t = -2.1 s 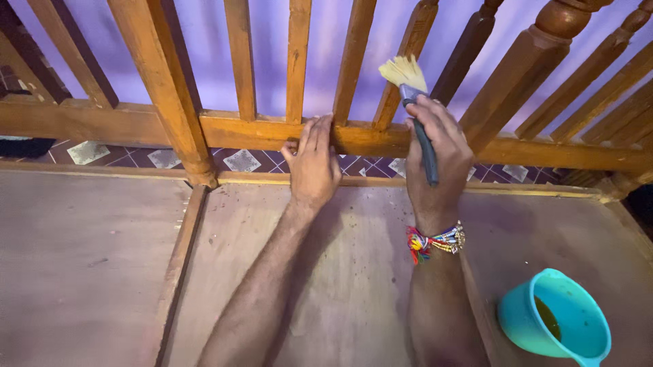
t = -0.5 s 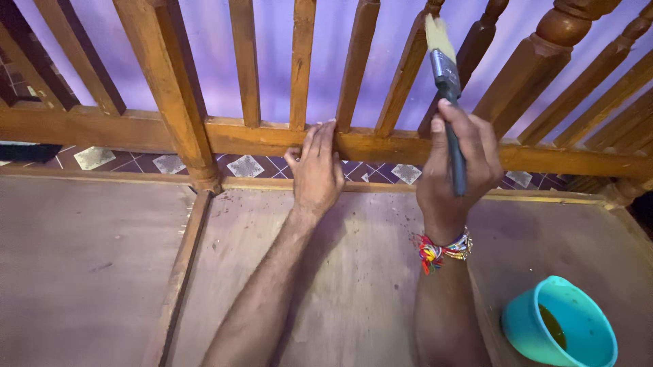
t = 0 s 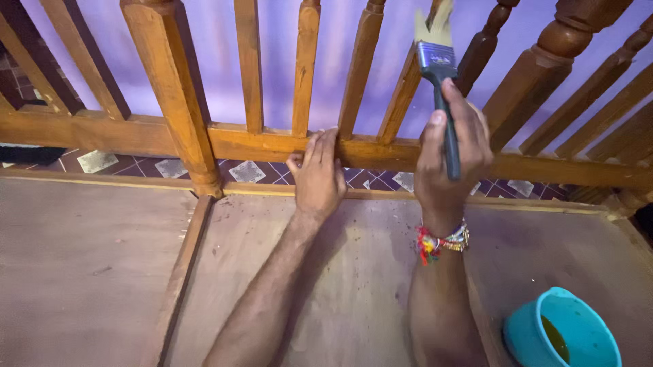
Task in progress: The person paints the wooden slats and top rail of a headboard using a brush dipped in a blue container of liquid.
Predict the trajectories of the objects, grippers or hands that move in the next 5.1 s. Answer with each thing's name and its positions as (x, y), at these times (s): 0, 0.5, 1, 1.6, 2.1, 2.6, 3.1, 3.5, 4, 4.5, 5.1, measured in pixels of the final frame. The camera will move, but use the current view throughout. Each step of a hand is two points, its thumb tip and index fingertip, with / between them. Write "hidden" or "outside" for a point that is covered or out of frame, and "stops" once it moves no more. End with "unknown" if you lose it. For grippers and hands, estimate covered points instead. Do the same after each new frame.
paintbrush with dark handle: (442, 87) (442, 60) (449, 60) (473, 85) (489, 98) (484, 111) (470, 91) (472, 116) (482, 106) (490, 127) (469, 139)
right hand: (444, 114)/(450, 84) (435, 83)/(444, 51) (448, 86)/(457, 53) (502, 106)/(484, 82) (513, 122)/(501, 100) (524, 121)/(498, 104) (502, 121)/(478, 98) (508, 121)/(479, 107) (508, 126)/(488, 109) (534, 137)/(506, 124) (506, 136)/(479, 132)

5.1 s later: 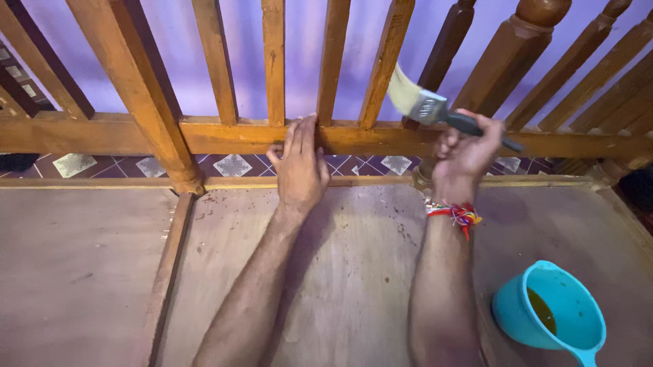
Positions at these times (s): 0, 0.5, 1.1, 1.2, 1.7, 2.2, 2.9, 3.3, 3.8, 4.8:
paintbrush with dark handle: (451, 119) (464, 107) (435, 126) (447, 125) (438, 119) (423, 119) (408, 122) (440, 75) (393, 97) (401, 113)
right hand: (488, 114)/(460, 111) (499, 121)/(474, 111) (467, 110)/(440, 120) (477, 110)/(453, 119) (458, 103)/(442, 120) (421, 103)/(425, 119) (407, 111)/(402, 121) (457, 96)/(452, 73) (391, 102)/(397, 85) (406, 114)/(401, 106)

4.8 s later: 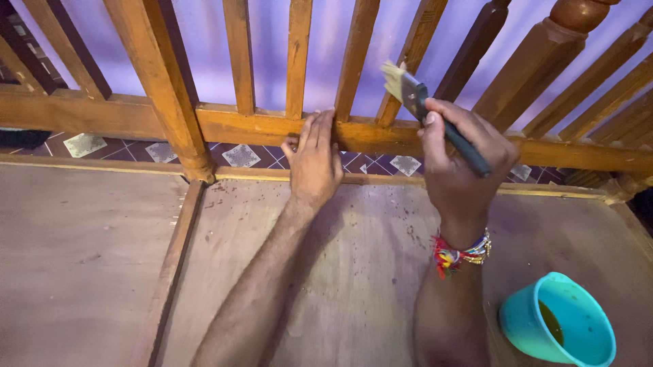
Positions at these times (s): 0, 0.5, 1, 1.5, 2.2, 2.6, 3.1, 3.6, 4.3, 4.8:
paintbrush with dark handle: (431, 114) (414, 118) (467, 69) (465, 35) (432, 49) (428, 60) (417, 125) (407, 117) (400, 122) (423, 125)
right hand: (437, 115)/(431, 107) (411, 127)/(405, 116) (451, 89)/(468, 72) (452, 58)/(464, 20) (420, 73)/(413, 54) (417, 88)/(406, 67) (420, 121)/(409, 111) (404, 117)/(407, 105) (403, 116)/(397, 117) (424, 126)/(425, 115)

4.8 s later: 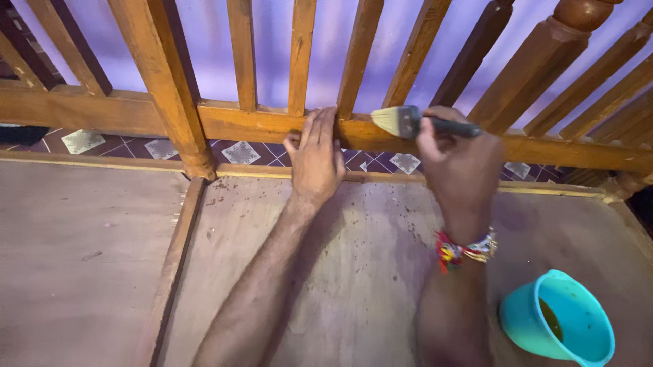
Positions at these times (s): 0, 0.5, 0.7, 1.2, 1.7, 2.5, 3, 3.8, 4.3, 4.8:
paintbrush with dark handle: (425, 123) (452, 118) (471, 120) (467, 124) (391, 137) (371, 142) (377, 103) (411, 92) (465, 105) (458, 104)
left hand: (333, 146)/(330, 107) (333, 146)/(330, 109) (333, 148)/(329, 109) (335, 145)/(329, 109) (304, 154)/(308, 139) (298, 157)/(297, 141) (298, 156)/(281, 117) (294, 158)/(281, 116) (309, 140)/(279, 103) (301, 146)/(280, 101)
right hand: (426, 124)/(428, 112) (449, 117)/(447, 107) (469, 113)/(472, 101) (473, 117)/(465, 111) (383, 130)/(388, 122) (366, 142)/(370, 131) (368, 121)/(378, 105) (400, 108)/(412, 95) (464, 104)/(463, 92) (455, 104)/(451, 91)

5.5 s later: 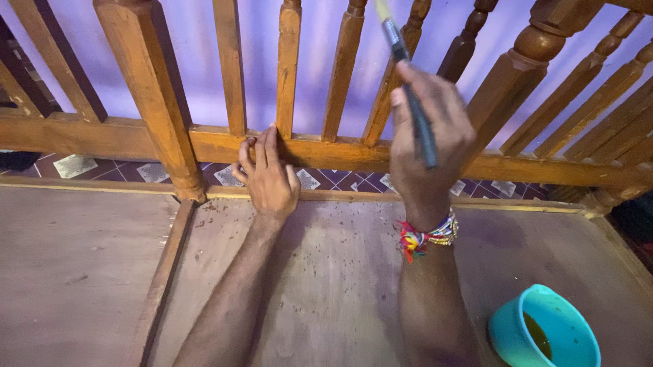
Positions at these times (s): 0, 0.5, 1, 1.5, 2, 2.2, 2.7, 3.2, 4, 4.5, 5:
paintbrush with dark handle: (406, 77) (444, 63) (452, 55) (468, 54) (459, 68) (495, 103) (539, 55) (524, 62) (629, 255) outside outside
left hand: (284, 168)/(268, 126) (287, 169)/(270, 127) (287, 169)/(270, 127) (287, 170)/(269, 130) (289, 169)/(271, 127) (289, 169)/(271, 128) (286, 167)/(269, 127) (288, 168)/(271, 127) (285, 165)/(256, 132) (301, 180)/(280, 146) (355, 164)/(342, 123)
right hand: (402, 91)/(404, 72) (444, 81)/(455, 48) (467, 98)/(461, 67) (479, 100)/(475, 69) (483, 110)/(470, 78) (494, 112)/(505, 100) (530, 58)/(548, 37) (509, 70)/(521, 52) (610, 258)/(616, 252) outside outside

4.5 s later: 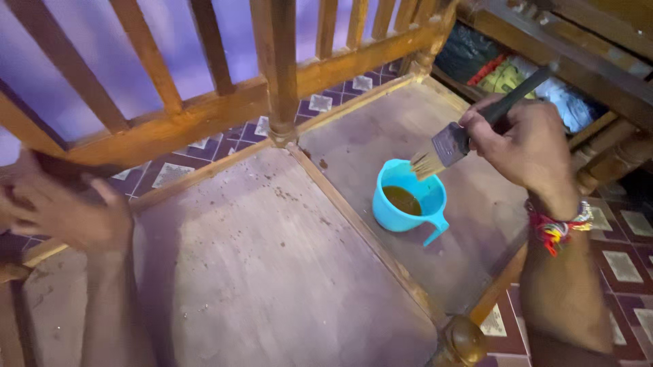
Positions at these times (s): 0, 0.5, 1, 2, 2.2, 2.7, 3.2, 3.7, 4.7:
paintbrush with dark handle: (477, 124) (473, 9) outside outside outside outside outside outside outside
left hand: (98, 184)/(33, 161) (140, 135)/(75, 97) (110, 115)/(38, 61) (105, 32)/outside outside outside outside outside outside
right hand: (473, 125)/(472, 122) outside/(488, 5) outside outside outside outside outside outside outside

